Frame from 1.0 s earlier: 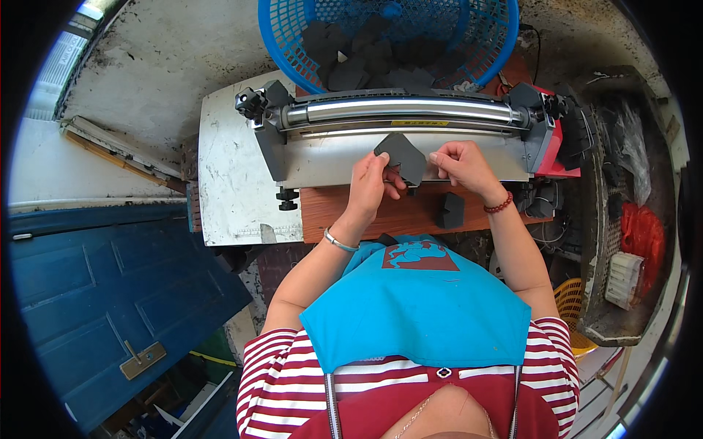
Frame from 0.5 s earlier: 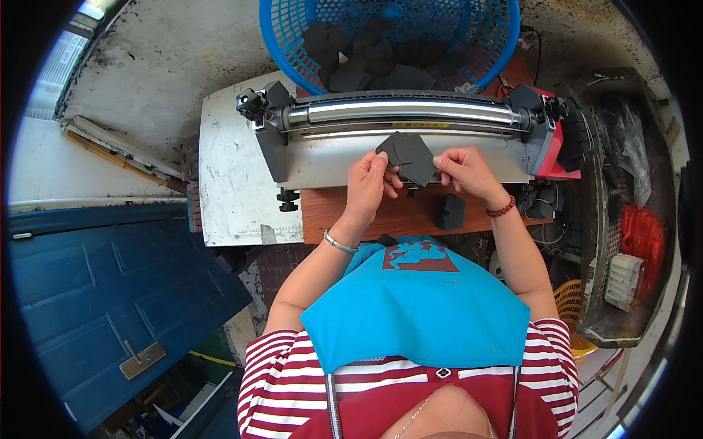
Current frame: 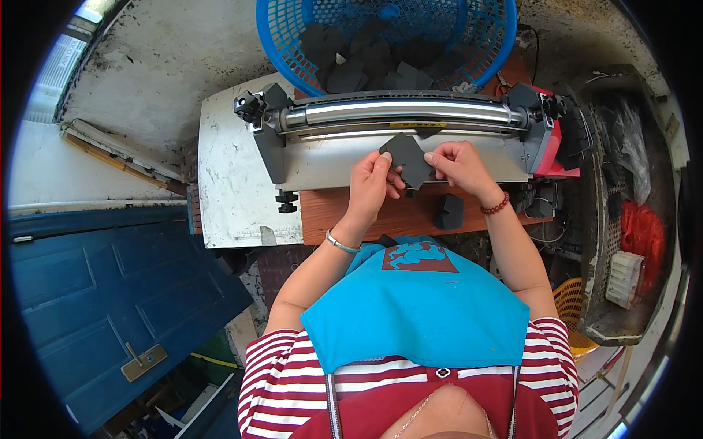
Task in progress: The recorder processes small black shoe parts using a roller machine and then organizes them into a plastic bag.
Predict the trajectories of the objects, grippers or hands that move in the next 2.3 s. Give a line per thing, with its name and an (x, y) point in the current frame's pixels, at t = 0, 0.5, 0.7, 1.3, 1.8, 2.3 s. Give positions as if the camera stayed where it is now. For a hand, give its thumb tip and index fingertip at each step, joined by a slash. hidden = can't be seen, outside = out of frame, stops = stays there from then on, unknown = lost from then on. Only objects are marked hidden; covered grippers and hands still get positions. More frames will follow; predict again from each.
flat black shoe part: hidden (413, 161) (439, 145) hidden hidden hidden
right hand: (429, 154)/(435, 167) (430, 163)/(436, 176) (449, 146)/(453, 159) (431, 155)/(432, 169) (432, 156)/(434, 172) (442, 157)/(444, 173)

